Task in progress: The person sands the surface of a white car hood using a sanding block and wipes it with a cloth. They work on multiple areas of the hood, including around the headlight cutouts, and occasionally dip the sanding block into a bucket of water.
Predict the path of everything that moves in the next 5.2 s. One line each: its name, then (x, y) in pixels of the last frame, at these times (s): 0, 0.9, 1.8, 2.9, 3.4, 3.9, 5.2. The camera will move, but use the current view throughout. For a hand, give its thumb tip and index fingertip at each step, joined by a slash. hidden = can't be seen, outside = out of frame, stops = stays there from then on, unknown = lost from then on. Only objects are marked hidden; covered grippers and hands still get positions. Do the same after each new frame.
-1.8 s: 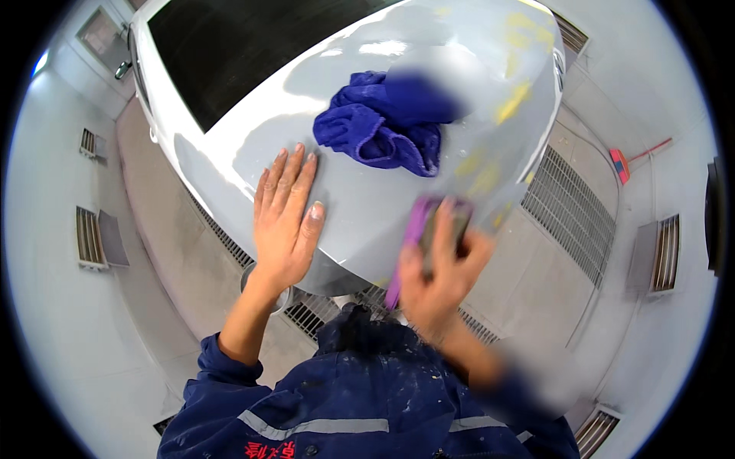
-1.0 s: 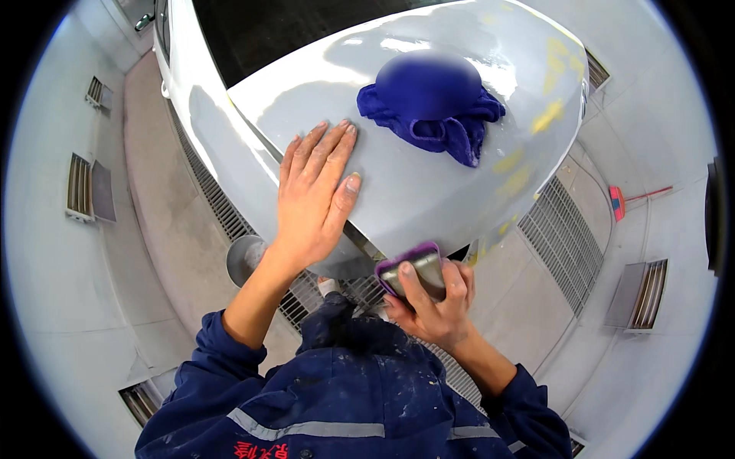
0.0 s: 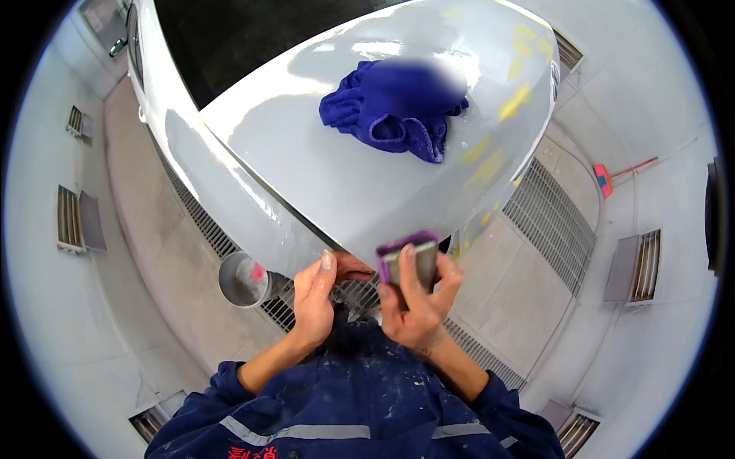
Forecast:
purple sanding block: (409, 266) (492, 175) (459, 189) (502, 147) (459, 153) (497, 161) (486, 151)
blue cloth: (393, 110) (393, 110) (393, 110) (476, 43) (400, 81) (413, 82) (416, 77)
white and grey primed trunk lid: (396, 135) (415, 117) (422, 95) stops
left hand: (321, 251)/(362, 265) (364, 276)/(359, 257) (334, 292)/(319, 278) (506, 113)/(514, 107) (393, 116)/(408, 62) (393, 113)/(411, 64) (408, 113)/(435, 60)
right hand: (386, 277)/(406, 242) (480, 166)/(507, 145) (472, 156)/(497, 136) (494, 131)/(509, 118) (471, 136)/(492, 117) (485, 154)/(504, 137) (469, 156)/(495, 128)

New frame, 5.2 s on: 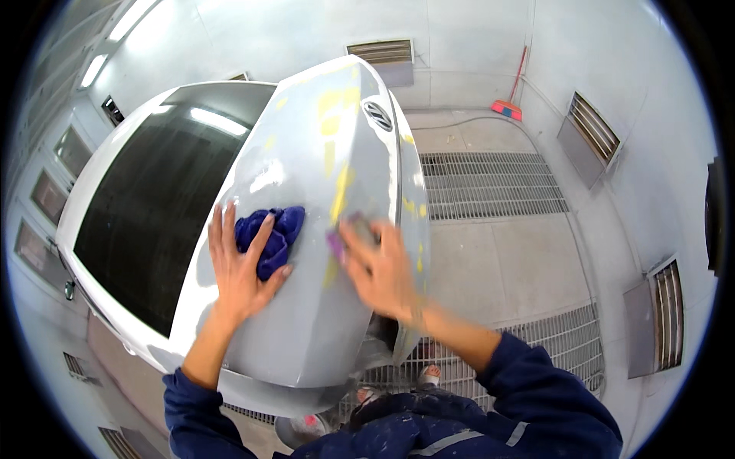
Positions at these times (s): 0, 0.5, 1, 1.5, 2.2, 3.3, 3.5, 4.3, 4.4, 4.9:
purple sanding block: (354, 243) (344, 224) (307, 256) (321, 225) (350, 242) (362, 165) (361, 216) (365, 175) (359, 207) (374, 170)
blue cloth: (269, 236) (275, 218) (256, 151) (262, 253) (287, 235) (298, 188) (289, 196) (295, 189) (292, 195) (298, 188)
left hand: (285, 264)/(268, 217) (289, 227)/(281, 205) (314, 181)/(318, 168) (291, 262)/(276, 237) (320, 241)/(313, 225) (323, 185)/(315, 172) (318, 187)/(309, 171) (326, 186)/(317, 168) stops
right hand: (346, 257)/(347, 221) (333, 257)/(328, 225) (313, 254)/(312, 235) (319, 245)/(312, 217) (346, 239)/(343, 217) (346, 172)/(350, 158) (348, 206)/(346, 189) (355, 179)/(357, 162) (347, 192)/(349, 175) (364, 179)/(362, 163)

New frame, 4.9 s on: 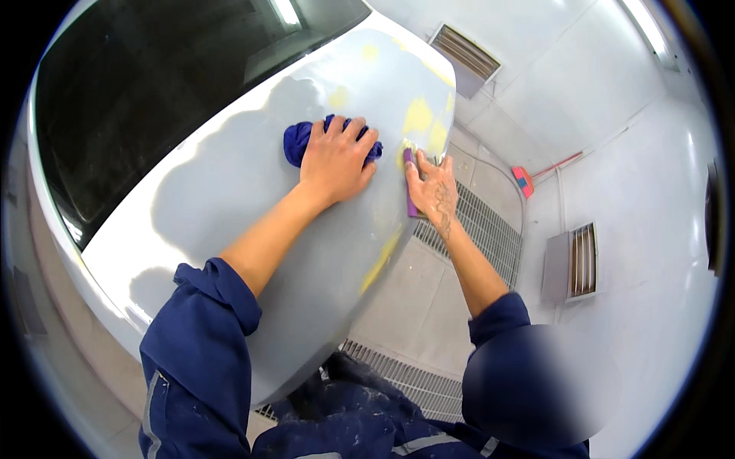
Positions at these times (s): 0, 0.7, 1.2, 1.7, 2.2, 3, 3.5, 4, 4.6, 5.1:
purple sanding block: (417, 181) (413, 168) (401, 181) (395, 140) (315, 238) (292, 253) (403, 210) (365, 253) (349, 176) (346, 168)
blue cloth: (326, 142) (323, 148) (341, 178) (256, 192) (135, 289) (133, 280) (136, 280) (134, 283) (134, 285) (249, 195)
left hand: (363, 163)/(367, 134) (364, 180)/(377, 147) (376, 215)/(386, 201) (295, 218)/(295, 187) (175, 292)/(156, 263) (174, 281)/(157, 252) (172, 285)/(155, 255) (164, 291)/(148, 261) (167, 290)/(149, 262) (299, 210)/(297, 190)
right hand: (400, 183)/(408, 164) (399, 166)/(404, 146) (396, 167)/(399, 149) (380, 144)/(385, 128) (321, 224)/(312, 193) (291, 255)/(285, 224) (376, 224)/(384, 197) (359, 241)/(365, 211) (347, 175)/(348, 155) (336, 166)/(336, 143)

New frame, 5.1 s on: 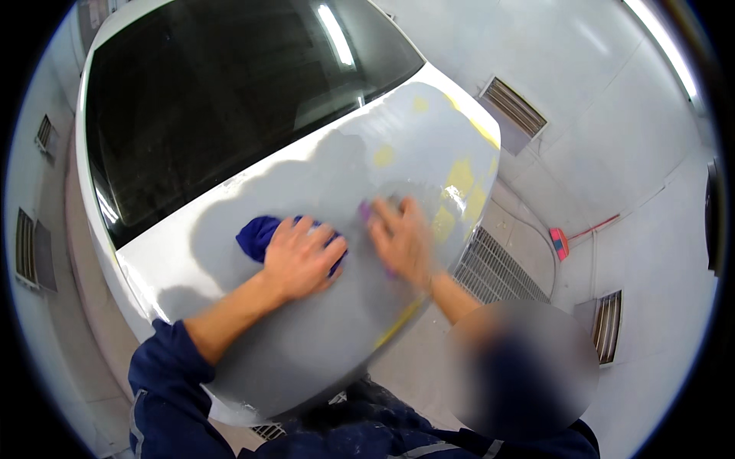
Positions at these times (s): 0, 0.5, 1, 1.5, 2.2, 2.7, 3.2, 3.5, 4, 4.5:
purple sanding block: (380, 232) (390, 204) (380, 177) (382, 151) (360, 145) (358, 157) (366, 132) (357, 140) (348, 157) (355, 150)
blue cloth: (285, 242) (298, 215) (292, 227) (296, 229) (289, 232) (288, 232) (300, 228) (296, 229) (292, 233) (289, 232)
left hand: (330, 264)/(330, 246) (342, 245)/(345, 218) (337, 257)/(339, 230) (339, 257)/(342, 231) (335, 262)/(338, 236) (332, 261)/(337, 235) (337, 259)/(343, 232) (338, 258)/(343, 231) (330, 264)/(337, 236) (330, 263)/(336, 233)
right hand: (371, 229)/(374, 206) (387, 191)/(389, 175) (372, 164)/(378, 152) (369, 145)/(373, 137) (357, 134)/(360, 127) (356, 135)/(358, 128) (349, 127)/(351, 119) (336, 139)/(335, 124) (344, 144)/(344, 136) (353, 135)/(352, 127)

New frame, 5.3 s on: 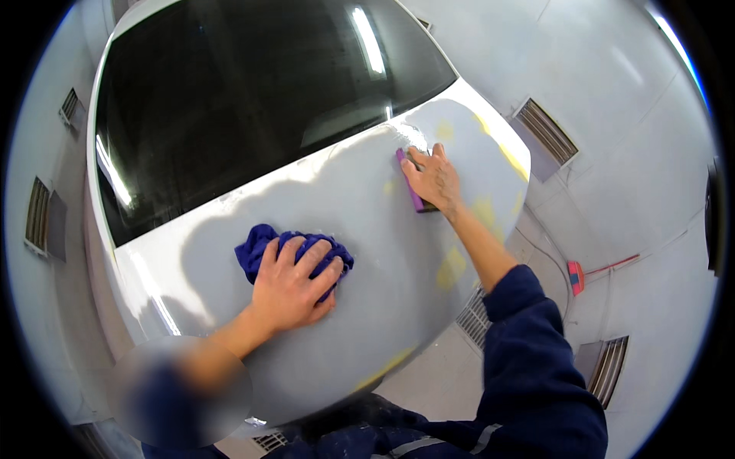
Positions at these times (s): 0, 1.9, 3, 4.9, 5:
purple sanding block: (417, 179) (397, 199) (302, 234) (220, 235) (222, 267)
blue cloth: (292, 256) (289, 258) (179, 330) (173, 332) (172, 341)
left hand: (323, 291)/(332, 265) (324, 293)/(333, 266) (214, 347)/(201, 326) (211, 342)/(194, 322) (210, 347)/(192, 328)
right hand: (399, 171)/(404, 158) (385, 185)/(387, 164) (323, 254)/(298, 236) (227, 246)/(207, 231) (246, 278)/(224, 265)

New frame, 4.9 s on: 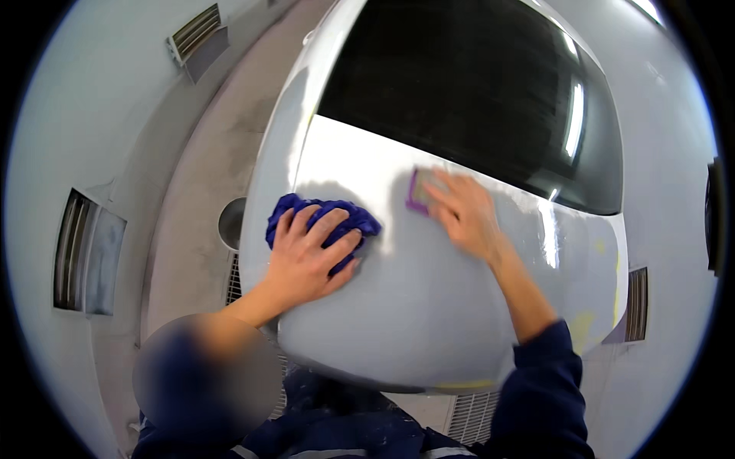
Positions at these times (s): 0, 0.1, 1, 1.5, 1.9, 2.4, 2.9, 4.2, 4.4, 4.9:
purple sanding block: (425, 193) (413, 218) (410, 229) (417, 293) (171, 350) (217, 287) (246, 237) stops
blue cloth: (320, 227) (309, 232) (317, 231) (328, 231) (250, 213) (223, 245) (221, 230) (330, 86) (333, 73) (331, 70)
red sanding pad: hidden hidden (250, 234) (250, 234) (250, 234) (250, 234) (256, 241) (304, 151) (292, 152) (290, 148)
white and grey primed trunk lid: (442, 264) (442, 264) (442, 264) (478, 279) (420, 261) stops
left hand: (348, 263)/(352, 237) (341, 265)/(344, 240) (356, 274)/(363, 249) (353, 292)/(372, 267) (248, 229)/(250, 210) (225, 242)/(221, 238) (221, 231)/(220, 225) (310, 110)/(329, 102) (313, 98)/(336, 89) (309, 96)/(333, 86)
right hand: (424, 205)/(418, 181) (422, 240)/(415, 217) (408, 252)/(404, 220) (402, 319)/(423, 287) (169, 370)/(218, 340) (222, 278)/(220, 280) (249, 247)/(253, 243) (288, 161)/(312, 154) (280, 159)/(305, 151) (278, 155)/(303, 146)

